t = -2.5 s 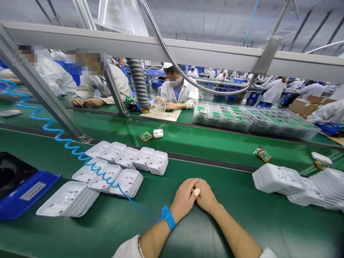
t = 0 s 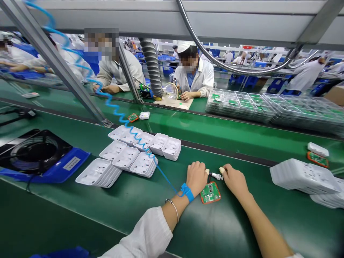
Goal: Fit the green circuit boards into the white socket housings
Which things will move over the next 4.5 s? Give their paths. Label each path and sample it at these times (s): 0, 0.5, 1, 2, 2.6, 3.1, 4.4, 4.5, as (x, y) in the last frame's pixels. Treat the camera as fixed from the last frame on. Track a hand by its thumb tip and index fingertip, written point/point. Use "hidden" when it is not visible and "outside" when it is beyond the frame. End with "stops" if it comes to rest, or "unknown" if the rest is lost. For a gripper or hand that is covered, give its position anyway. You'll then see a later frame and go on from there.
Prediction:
green circuit board with orange rim: (210, 193) (211, 192) (216, 194) (222, 194) (215, 191) (214, 194) (213, 186) (215, 187)
left hand: (205, 171)/(204, 171) (208, 171)/(205, 171) (218, 176)/(217, 174) (225, 174)/(224, 172) (218, 177)/(217, 174) (217, 180)/(218, 179) (166, 139)/(167, 138) (166, 139)/(167, 138)
right hand: (223, 170)/(223, 170) (223, 168)/(221, 167) (230, 166)/(226, 162) (235, 172)/(231, 169) (229, 176)/(224, 175) (226, 179)/(221, 180) (215, 166)/(217, 169) (215, 167)/(217, 169)

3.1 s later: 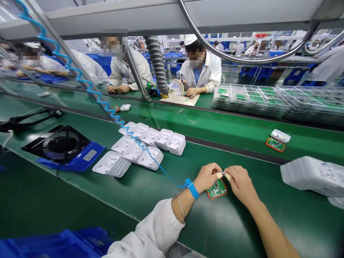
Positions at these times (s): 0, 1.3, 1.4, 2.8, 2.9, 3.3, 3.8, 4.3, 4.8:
green circuit board with orange rim: (217, 189) (217, 181) (218, 183) (220, 188) (221, 185) (218, 183) (230, 176) stops
white socket housing: (177, 142) (179, 141) (179, 141) (208, 175) (210, 172) stops
left hand: (220, 176)/(222, 174) (170, 135)/(172, 134) (170, 135)/(172, 133) (208, 165)/(209, 161) (207, 166)/(209, 161) stops
right hand: (229, 175)/(225, 176) (219, 162)/(222, 165) (219, 163)/(222, 165) (216, 167)/(211, 164) (215, 166)/(214, 162) (213, 166)/(213, 163) (210, 170)/(210, 171) stops

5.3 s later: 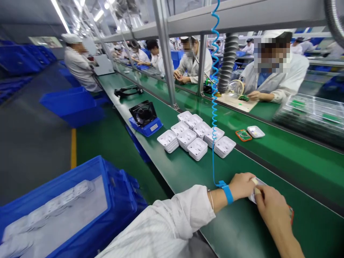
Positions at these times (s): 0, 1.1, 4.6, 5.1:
green circuit board with orange rim: (291, 214) (318, 204) hidden hidden
white socket housing: (256, 191) (278, 186) hidden hidden
left hand: (256, 182)/(259, 178) (256, 181)/(261, 179) (263, 189)/(262, 178) (273, 204)/(268, 196)

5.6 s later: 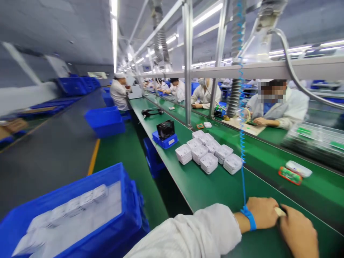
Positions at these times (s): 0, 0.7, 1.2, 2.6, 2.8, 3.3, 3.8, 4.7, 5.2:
white socket housing: (233, 162) (233, 162) (232, 160) (264, 192) (264, 191) (260, 186) (251, 183) stops
left hand: (282, 214)/(279, 212) (278, 213)/(279, 211) (253, 170)/(249, 164) (272, 205)/(269, 198) (272, 205)/(269, 198) (271, 200)/(269, 191) outside/(321, 247) (308, 251)/(323, 246) (311, 225)/(324, 228)
right hand: (285, 214)/(283, 210) (280, 212)/(276, 207) (279, 209)/(277, 205) stops

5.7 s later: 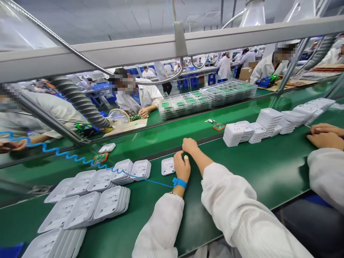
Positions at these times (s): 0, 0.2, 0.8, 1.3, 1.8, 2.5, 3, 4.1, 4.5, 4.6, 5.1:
white socket housing: (168, 166) (168, 166) (168, 166) (168, 166) (168, 166) (168, 166) (168, 166) (168, 166) (168, 166) (168, 166) (157, 170)
green circuit board with orange rim: (219, 127) (219, 127) (194, 128) (178, 174) (175, 176) (181, 168) (165, 170) (166, 169) (166, 169) (166, 169) (164, 174)
left hand: (185, 156)/(184, 151) (187, 159)/(187, 155) (184, 157)/(184, 153) (175, 157)/(176, 153) (175, 162)/(177, 158) (189, 154)/(189, 151) (178, 158)/(176, 155) (179, 160)/(179, 157) (178, 161)/(180, 159) (178, 162)/(180, 160) (167, 163)/(168, 160)
right hand: (184, 141)/(187, 138) (190, 134)/(192, 131) (197, 131)/(204, 129) (191, 161)/(193, 159) (183, 147)/(184, 147) (183, 146)/(183, 146) (182, 153)/(181, 153) (184, 154)/(182, 155) (183, 155)/(182, 158) (183, 156)/(182, 159) (183, 153)/(181, 148)

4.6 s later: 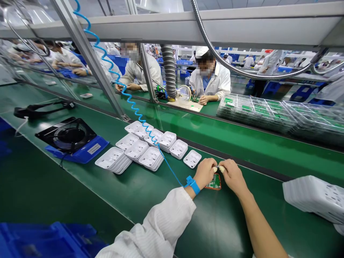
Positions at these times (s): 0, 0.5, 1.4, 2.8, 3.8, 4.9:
white socket housing: (192, 159) (188, 158) (197, 166) (207, 175) (208, 177) (208, 178)
green circuit board with orange rim: (214, 182) (210, 181) (215, 188) (225, 177) (228, 183) (224, 174)
left hand: (213, 168)/(217, 168) (204, 162)/(206, 159) (190, 161)/(192, 160) (204, 167)/(206, 167) (206, 169)/(209, 167) (206, 169)/(211, 165)
right hand: (223, 167)/(220, 169) (223, 164)/(224, 157) (214, 167)/(215, 168) (208, 176)/(207, 177) (211, 177)/(208, 178) (211, 182)/(213, 181)

